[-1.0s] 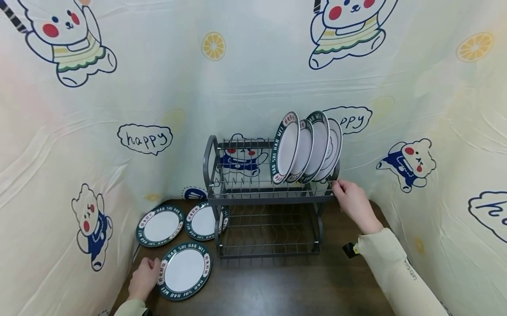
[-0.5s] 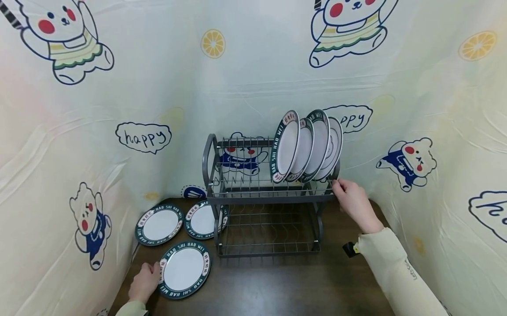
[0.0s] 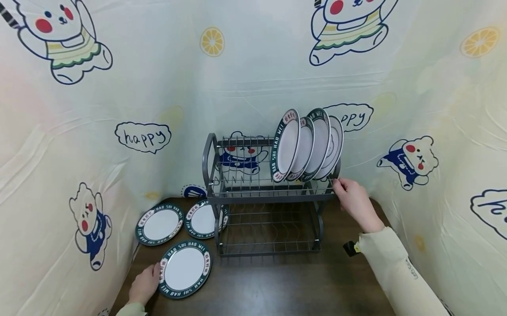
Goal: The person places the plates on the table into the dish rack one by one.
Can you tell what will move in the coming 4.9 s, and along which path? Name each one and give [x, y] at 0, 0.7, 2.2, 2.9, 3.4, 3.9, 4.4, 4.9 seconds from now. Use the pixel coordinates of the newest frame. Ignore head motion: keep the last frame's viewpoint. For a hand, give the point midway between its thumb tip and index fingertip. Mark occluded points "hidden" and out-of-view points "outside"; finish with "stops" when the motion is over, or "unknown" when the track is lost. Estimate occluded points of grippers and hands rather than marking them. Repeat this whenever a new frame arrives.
white plate with green lettered rim: [184, 269] [184, 268] [177, 254] [171, 240] [168, 233] [166, 230] [163, 225] [160, 221]
left hand: [147, 268] [151, 268] [141, 254] [134, 244] [130, 243] [125, 238] [121, 235] [117, 230]

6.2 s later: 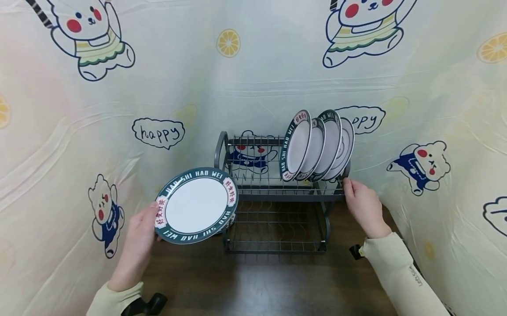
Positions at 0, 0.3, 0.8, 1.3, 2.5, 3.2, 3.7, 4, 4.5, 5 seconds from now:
white plate with green lettered rim: [196, 205] [205, 206] [223, 206] [249, 207] [272, 213] [285, 188] [290, 156] [290, 142] [288, 132] [283, 139]
left hand: [154, 210] [163, 207] [182, 203] [209, 200] [233, 201] [207, 194] [211, 192] stops
right hand: [341, 188] [344, 185] [332, 193] [302, 204] [302, 211] [317, 188] [319, 156] [314, 145] [301, 133] [289, 136]

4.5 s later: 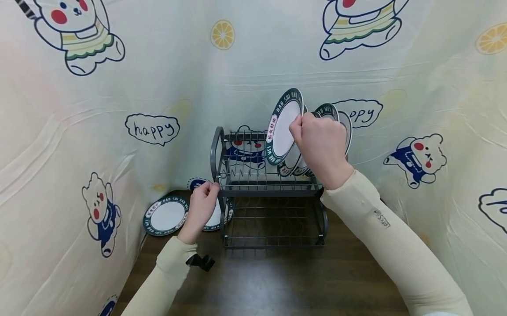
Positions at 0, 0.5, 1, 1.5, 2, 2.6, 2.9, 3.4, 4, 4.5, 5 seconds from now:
white plate with green lettered rim: [284, 127] [280, 135] [277, 142] [275, 143] [277, 144] stops
right hand: [298, 129] [285, 132] [277, 140] [278, 140] [277, 139] [281, 139] [281, 139] [286, 135] [307, 149] [326, 164] [344, 174]

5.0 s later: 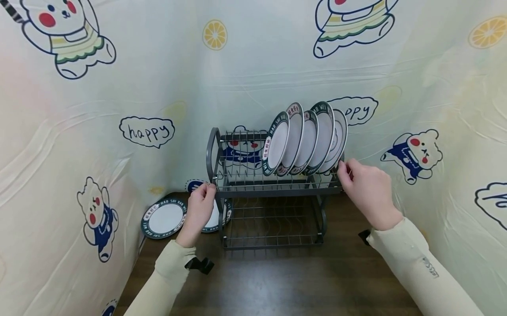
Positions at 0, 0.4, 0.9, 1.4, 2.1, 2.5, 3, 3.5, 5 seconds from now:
left hand: [205, 192] [205, 191] [205, 191] [204, 192] [191, 208] [188, 220] [182, 232] stops
right hand: [339, 172] [341, 177] [335, 178] [332, 179] [333, 182] stops

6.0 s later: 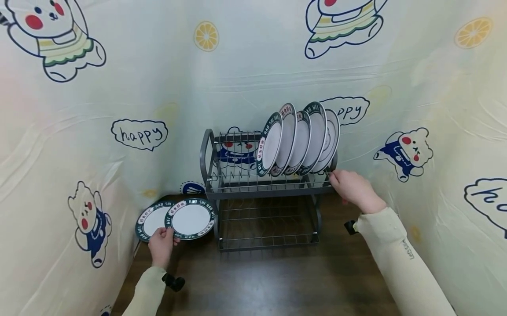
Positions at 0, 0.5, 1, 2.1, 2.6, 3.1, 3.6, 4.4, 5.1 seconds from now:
white plate with green lettered rim: [190, 219] [179, 213] [179, 213] [171, 215] [168, 217] [163, 219] [168, 216] [204, 219] [235, 221]
left hand: [163, 230] [149, 228] [146, 226] [132, 221] [128, 221] [119, 220] [124, 216] [160, 208] [191, 208]
right hand: [325, 183] [325, 183] [325, 183] [325, 183] [325, 182] [325, 183] [330, 181] [318, 189] [288, 208]

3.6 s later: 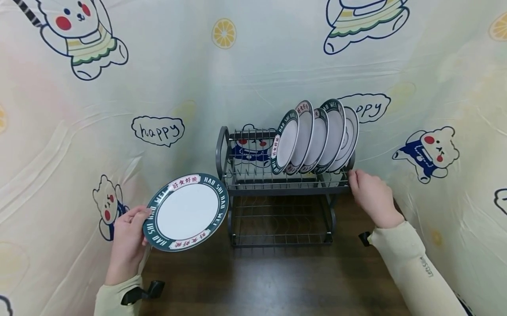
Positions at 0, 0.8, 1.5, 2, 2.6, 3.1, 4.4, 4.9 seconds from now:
white plate with green lettered rim: [186, 212] [220, 215] [251, 218] [265, 220] [270, 218] [276, 196] [275, 129] [274, 128]
left hand: [143, 209] [177, 203] [207, 204] [220, 205] [223, 200] [210, 190] [215, 188] [215, 188]
right hand: [347, 180] [335, 188] [304, 207] [296, 212] [301, 213] [311, 193] [295, 129] [283, 124]

